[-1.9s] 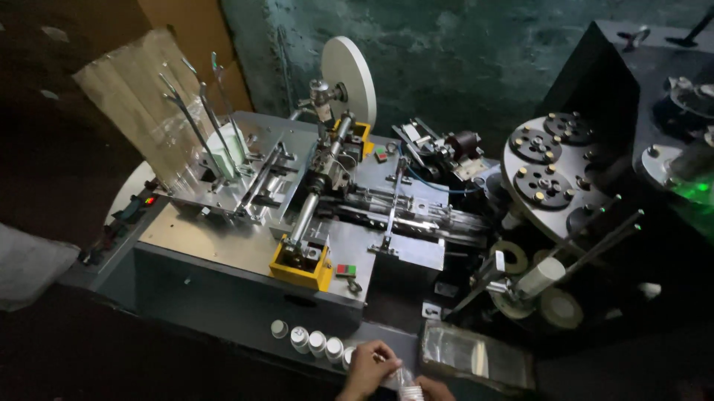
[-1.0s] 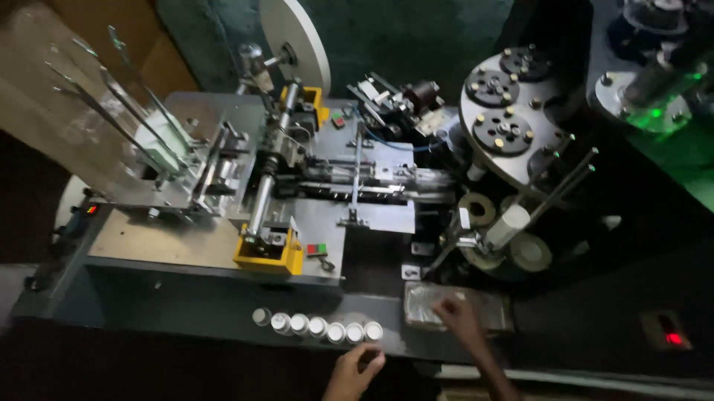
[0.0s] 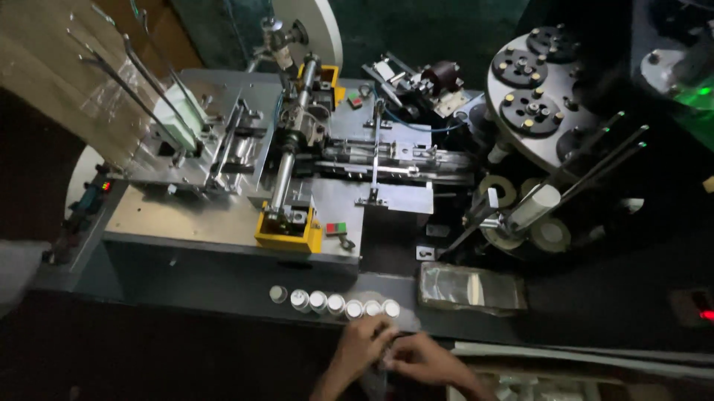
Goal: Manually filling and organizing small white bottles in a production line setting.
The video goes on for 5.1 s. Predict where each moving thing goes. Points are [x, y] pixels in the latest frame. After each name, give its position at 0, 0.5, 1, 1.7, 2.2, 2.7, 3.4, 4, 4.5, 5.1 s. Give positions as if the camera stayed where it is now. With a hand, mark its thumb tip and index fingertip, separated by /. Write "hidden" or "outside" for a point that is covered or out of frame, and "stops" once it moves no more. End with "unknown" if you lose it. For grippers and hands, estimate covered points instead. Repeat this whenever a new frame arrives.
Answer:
stack of white paper cups: [390, 309] [390, 309] [400, 319] [416, 336] hidden hidden hidden hidden hidden hidden
stack of white paper cups: [373, 309] [373, 309] [373, 309] [373, 309] [373, 309] [373, 309] [373, 309] [373, 309] [395, 337] [400, 338]
clear plastic sleeve: [385, 356] [395, 325] [399, 323] [406, 320] hidden hidden hidden hidden hidden hidden
clear plastic sleeve: hidden hidden hidden hidden hidden [428, 296] [372, 310] [376, 324] [392, 337] [388, 325]
right hand: [393, 356]/[393, 356] [406, 306]/[399, 309] unknown

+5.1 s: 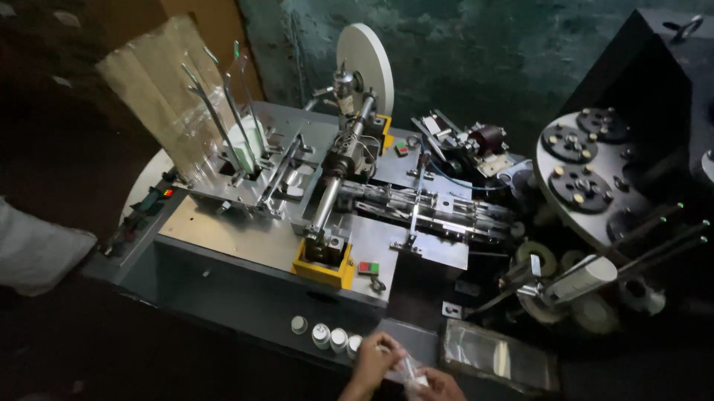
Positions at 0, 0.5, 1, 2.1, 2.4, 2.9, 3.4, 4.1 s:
stack of white paper cups: [378, 342] [378, 342] [378, 342] [378, 342] [378, 342] [380, 367] [413, 378] hidden
clear plastic sleeve: hidden hidden [456, 345] [390, 387] [387, 369] [380, 373] [408, 374] hidden
left hand: [408, 354]/[403, 354] [403, 384]/[402, 380] [400, 388]/[397, 380] [389, 366]/[380, 378] [367, 356]/[372, 359] [367, 357]/[363, 358] [389, 351]/[404, 349] [404, 375]/[404, 371]
right hand: [422, 370]/[411, 373] [462, 400]/[464, 393] [462, 349]/[463, 340] [399, 386]/[396, 388] [402, 351]/[395, 357] [389, 366]/[390, 364] [395, 382]/[392, 380] outside/[455, 396]

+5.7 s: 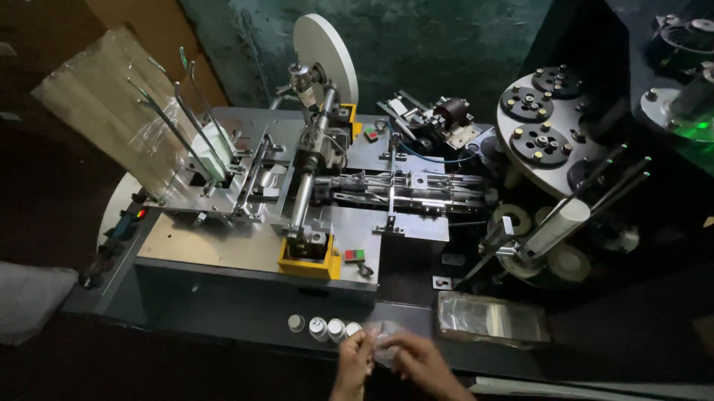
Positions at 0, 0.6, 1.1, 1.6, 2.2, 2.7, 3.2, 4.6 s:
stack of white paper cups: [354, 331] [354, 331] [372, 350] [397, 351] [427, 374] hidden hidden hidden
clear plastic sleeve: [384, 345] [374, 355] [371, 356] [391, 348] [422, 366] hidden hidden hidden
clear plastic sleeve: hidden hidden hidden hidden hidden [458, 314] [425, 327] [362, 379]
left hand: [371, 332]/[373, 347] [352, 350]/[356, 351] [359, 349]/[356, 352] [368, 338]/[379, 335] [413, 364]/[411, 364] [410, 379]/[409, 374] [409, 338]/[403, 329] [355, 358]/[364, 369]
right hand: [398, 351]/[385, 343] [383, 335]/[378, 343] [376, 350]/[379, 346] [387, 348]/[389, 339] [423, 379]/[421, 360] [464, 318]/[466, 316] [423, 357]/[419, 335] [363, 366]/[373, 374]

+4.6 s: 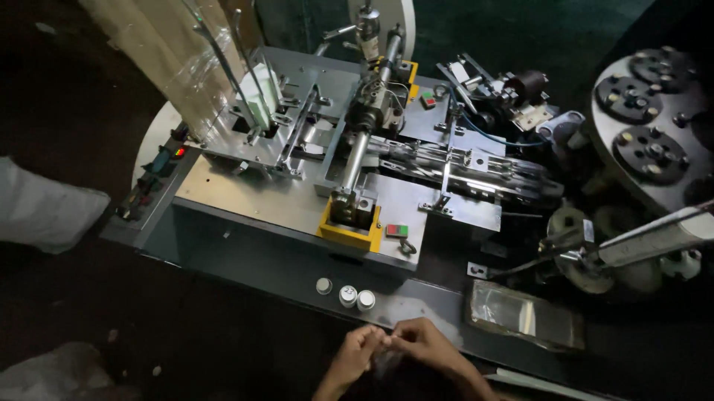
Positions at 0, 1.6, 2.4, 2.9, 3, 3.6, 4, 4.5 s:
stack of white paper cups: [366, 300] [428, 335] hidden hidden hidden hidden hidden hidden
tall stack of white paper cups: [658, 238] [658, 238] [658, 238] outside outside [421, 316] [388, 298] [364, 291]
stack of white paper cups: hidden hidden hidden hidden hidden hidden [353, 328] [341, 317]
clear plastic sleeve: [386, 354] [420, 320] hidden hidden hidden hidden hidden hidden
right hand: [389, 343]/[397, 352] [426, 318]/[417, 314] [613, 254]/[645, 237] outside [625, 236]/[663, 193] [421, 327]/[425, 299] [380, 311]/[385, 296] [371, 317]/[381, 299]

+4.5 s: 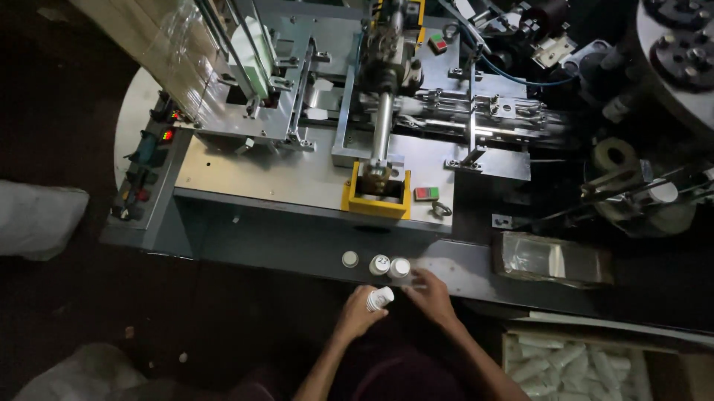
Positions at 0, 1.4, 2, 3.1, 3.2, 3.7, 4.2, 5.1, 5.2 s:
stack of white paper cups: [379, 299] [411, 297] [424, 267] [414, 277] [414, 277] [414, 277] [415, 264] [424, 268] [424, 268]
short stack of white paper cups: [660, 194] [660, 194] [660, 194] [551, 204] [456, 286] [422, 299] [406, 310] [472, 146] [472, 146]
left hand: [386, 313]/[378, 294] [405, 312]/[398, 284] [391, 325]/[387, 306] [447, 320]/[433, 295] [453, 325]/[430, 285] [427, 320]/[402, 286] [418, 323]/[402, 301] [422, 315]/[406, 290] [418, 320]/[401, 297]
right hand: [403, 291]/[410, 271] [399, 313]/[404, 290] [413, 279]/[423, 258] [568, 230]/[572, 195] [471, 297]/[466, 264] [426, 301]/[425, 291] [415, 280]/[416, 260] [474, 181]/[490, 162] [490, 210]/[499, 197]

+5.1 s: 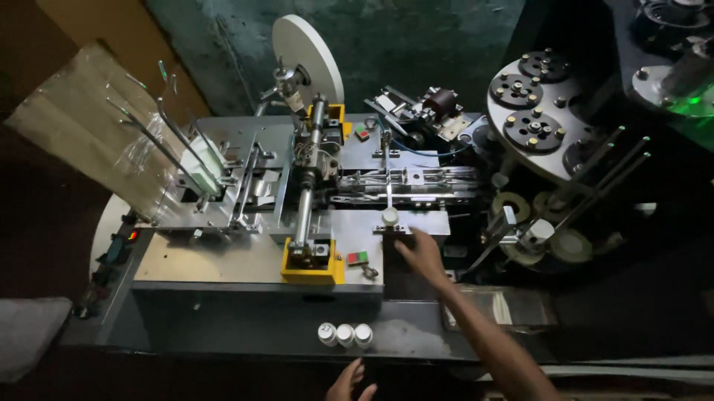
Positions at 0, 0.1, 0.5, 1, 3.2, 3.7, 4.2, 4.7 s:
stack of white paper cups: [363, 334] [363, 334] [363, 334] [363, 334] [409, 361] hidden hidden hidden
clear plastic sleeve: hidden hidden [463, 307] [405, 337] [400, 352] hidden hidden hidden
clear plastic sleeve: hidden hidden hidden hidden hidden hidden [461, 310] [409, 335]
left hand: [372, 385]/[358, 360] [372, 392]/[357, 369] [380, 394]/[374, 371] [396, 340]/[389, 345] [388, 360]/[382, 358] [425, 357]/[425, 354] [411, 367]/[407, 360] [396, 330]/[392, 343]
right hand: [396, 245]/[408, 227] [415, 270]/[424, 256] [465, 303]/[467, 303] [416, 339]/[413, 316] [396, 339]/[392, 342] [468, 389]/[459, 368] [462, 309]/[461, 308] [429, 331]/[432, 314]

